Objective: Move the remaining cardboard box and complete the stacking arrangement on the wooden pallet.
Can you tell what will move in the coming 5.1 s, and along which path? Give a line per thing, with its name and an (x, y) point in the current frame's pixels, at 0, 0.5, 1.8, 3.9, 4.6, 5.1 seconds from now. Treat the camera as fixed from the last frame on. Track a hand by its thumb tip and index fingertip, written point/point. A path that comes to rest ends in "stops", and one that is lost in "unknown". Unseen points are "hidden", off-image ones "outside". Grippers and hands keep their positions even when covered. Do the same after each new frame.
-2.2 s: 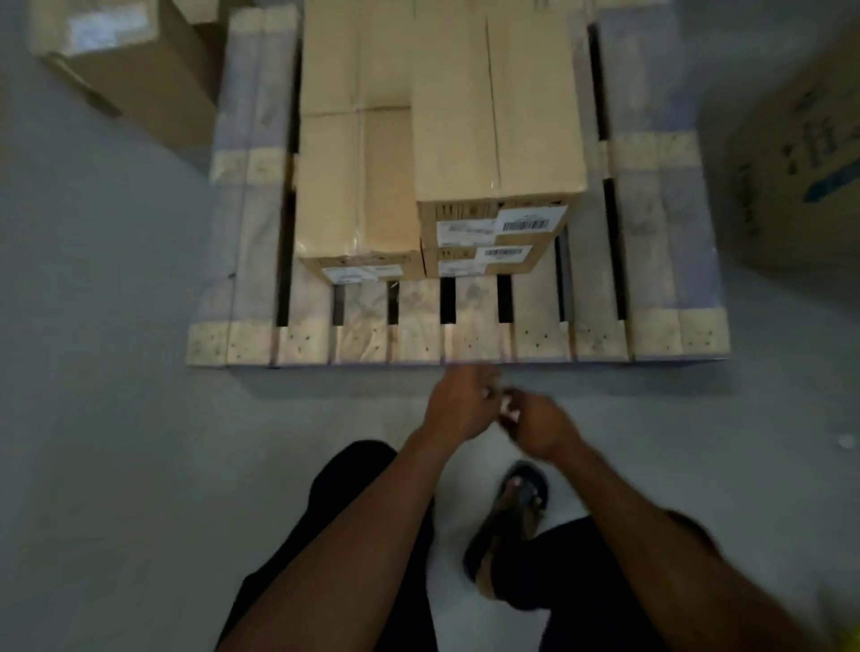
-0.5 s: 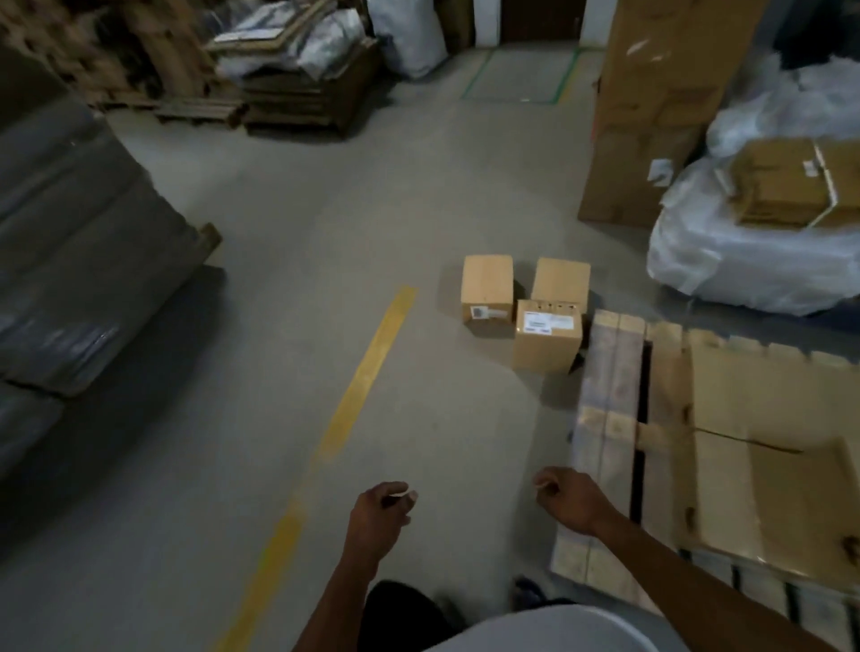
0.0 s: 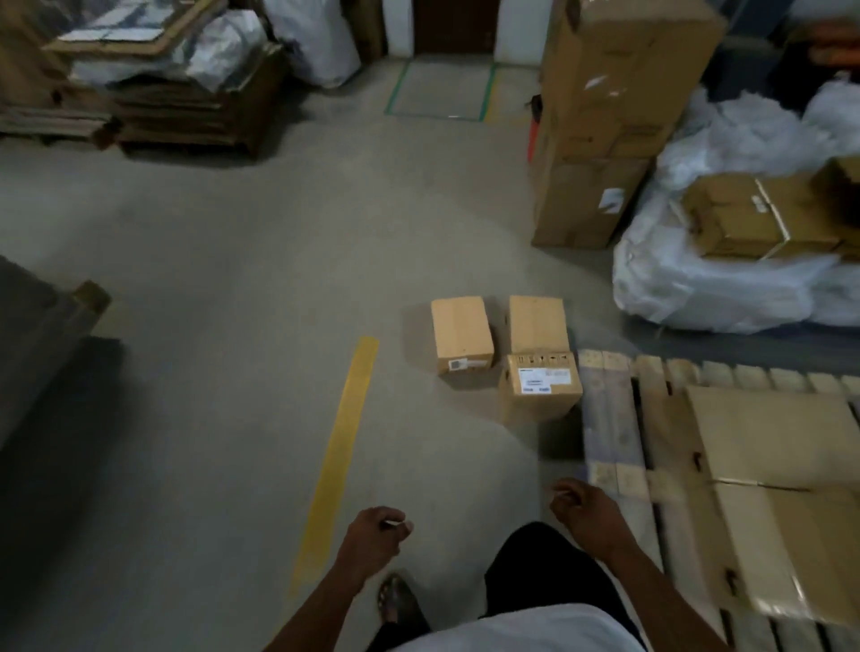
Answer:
small brown PICO cardboard box: (540, 386) (540, 386) (491, 397) (487, 261) outside outside
left hand: (412, 529)/(402, 528) (450, 375)/(448, 379) (462, 344)/(456, 368) (391, 235)/(409, 249) (773, 522)/(781, 582) outside
right hand: (552, 508)/(551, 497) (568, 407)/(568, 402) (538, 384)/(542, 395) (665, 242)/(607, 267) outside outside

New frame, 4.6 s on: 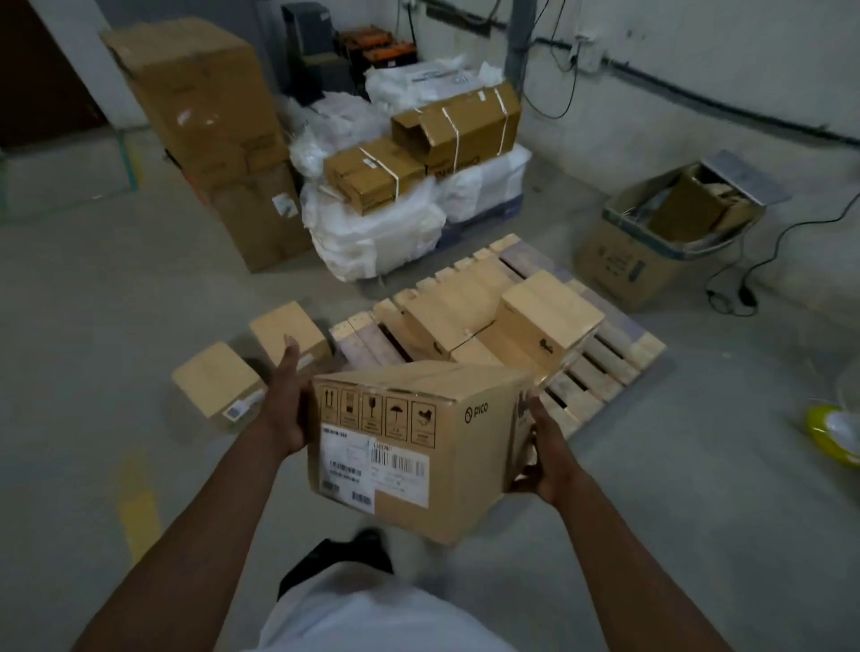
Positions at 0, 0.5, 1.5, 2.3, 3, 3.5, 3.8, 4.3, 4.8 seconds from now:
small brown PICO cardboard box: (419, 444) (483, 407) (474, 351) (467, 351) (477, 344) (479, 342) (480, 341) (480, 346) (472, 344)
left hand: (300, 334)/(352, 367) (444, 335)/(449, 342) (524, 375)/(480, 358) (517, 408)/(495, 396) (518, 411)/(500, 395) (515, 405)/(503, 400) (525, 401)/(494, 392) (581, 361)/(566, 331) (566, 358)/(561, 333)
right hand: (530, 391)/(511, 412) (556, 318)/(530, 350) (544, 337)/(536, 329) (553, 394)/(545, 382) (556, 390)/(551, 373) (555, 389)/(551, 378) (556, 386)/(553, 378) (598, 324)/(607, 324) (593, 323)/(597, 322)

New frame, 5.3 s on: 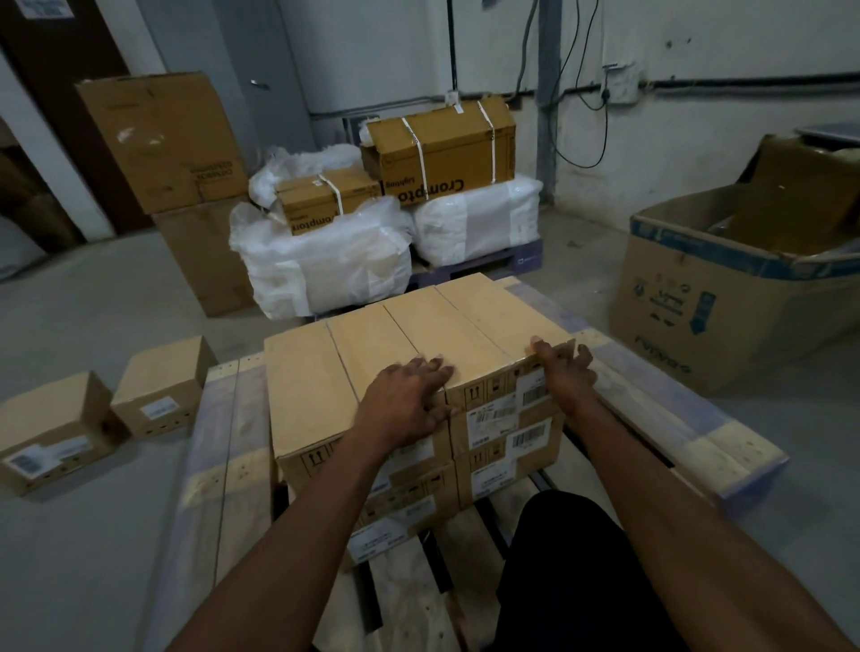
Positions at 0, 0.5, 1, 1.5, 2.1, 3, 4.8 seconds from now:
left hand: (456, 408)/(452, 358) (421, 546)/(418, 518) outside/(390, 593) unknown
right hand: (528, 339)/(567, 351) (436, 569)/(428, 538) outside/(413, 625) outside unknown

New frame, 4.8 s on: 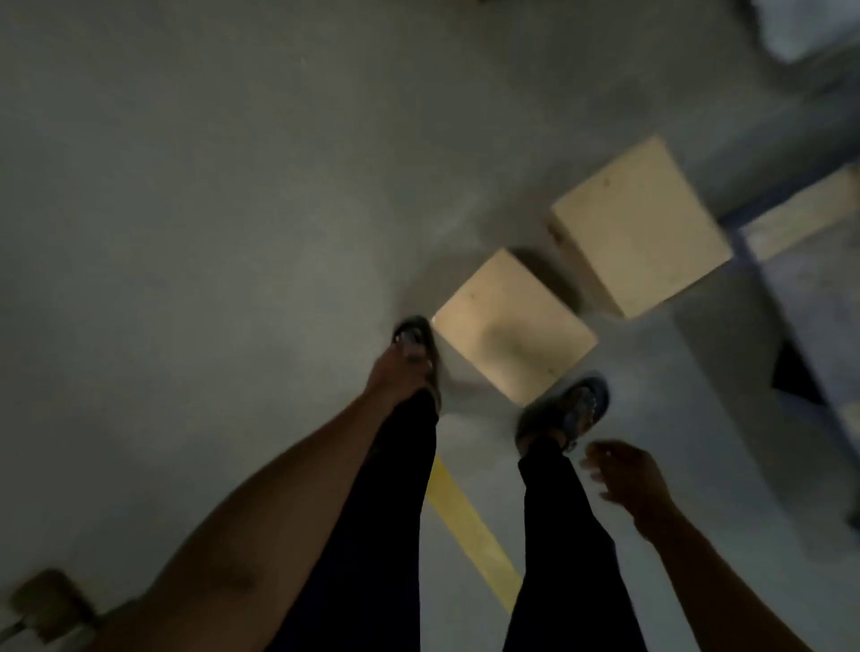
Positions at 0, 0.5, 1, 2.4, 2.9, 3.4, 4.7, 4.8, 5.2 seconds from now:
small brown PICO cardboard box: (513, 327) (532, 323) (556, 319) (527, 383) (559, 393) outside hidden hidden hidden
left hand: (428, 362)/(421, 362) (440, 346)/(442, 327) (527, 359)/(522, 330) (588, 397)/(593, 383) (506, 366)/(490, 357) outside unknown
right hand: (588, 458)/(583, 462) (556, 370)/(559, 393) (612, 361)/(611, 396) (625, 351)/(611, 378) unknown

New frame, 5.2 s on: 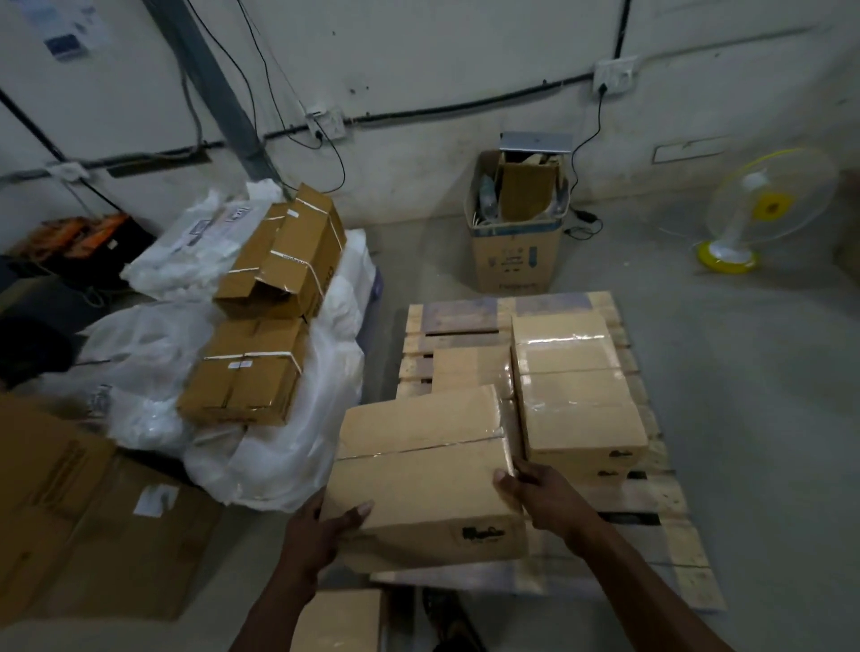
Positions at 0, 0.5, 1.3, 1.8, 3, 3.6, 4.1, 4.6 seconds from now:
small brown PICO cardboard box: (425, 473) (454, 370) (477, 366) (480, 368) (483, 364) (489, 361) stops
left hand: (375, 510)/(357, 493) (401, 372)/(390, 354) (439, 372)/(430, 353) (444, 376)/(430, 357) (446, 370)/(429, 359) (444, 410)/(418, 398) (376, 574)/(372, 576) outside
right hand: (496, 470)/(492, 468) (478, 365)/(491, 363) (497, 365)/(503, 357) (508, 359)/(508, 357) (512, 383)/(514, 351) (497, 431)/(501, 400) (465, 550)/(474, 543) (411, 631)/(413, 623)

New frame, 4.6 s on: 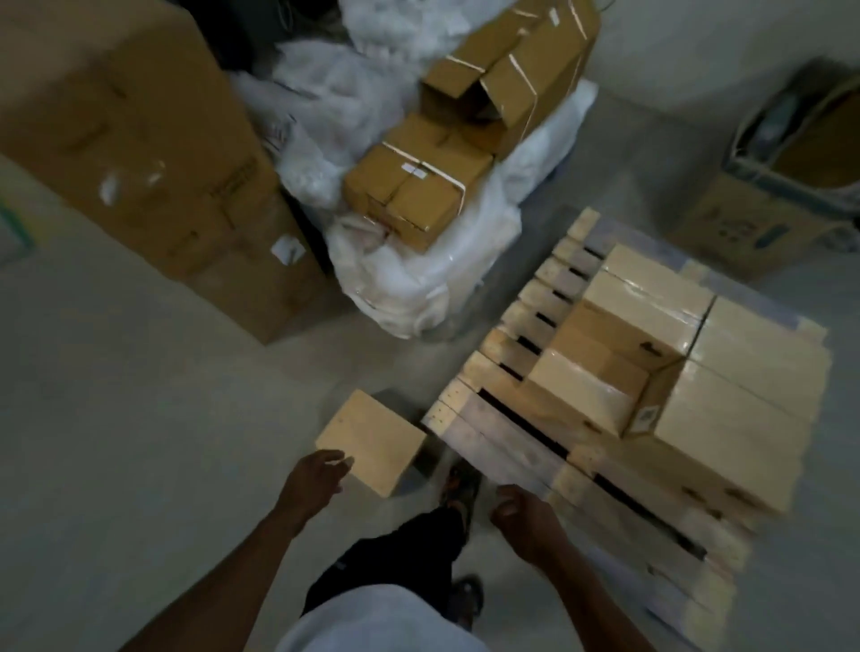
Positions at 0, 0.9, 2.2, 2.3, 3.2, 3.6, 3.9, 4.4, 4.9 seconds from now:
small brown PICO cardboard box: (371, 441) (371, 441) (367, 450) (368, 448) (341, 450) (334, 441) (336, 430) (364, 389) (448, 392)
left hand: (345, 466)/(344, 468) (257, 446)/(258, 455) (339, 448)/(345, 425) (338, 428)/(336, 417) (317, 415)/(305, 431) (308, 407)/(292, 415) (286, 385)/(284, 394) (286, 317)/(291, 356) (376, 342)/(414, 357)
right hand: (499, 518)/(499, 510) (337, 508)/(340, 507) (406, 477)/(412, 497) (406, 479)/(407, 498) (386, 468)/(385, 490) (361, 467)/(372, 495) (342, 470)/(373, 475) (359, 459)/(419, 472) (495, 502)/(562, 482)

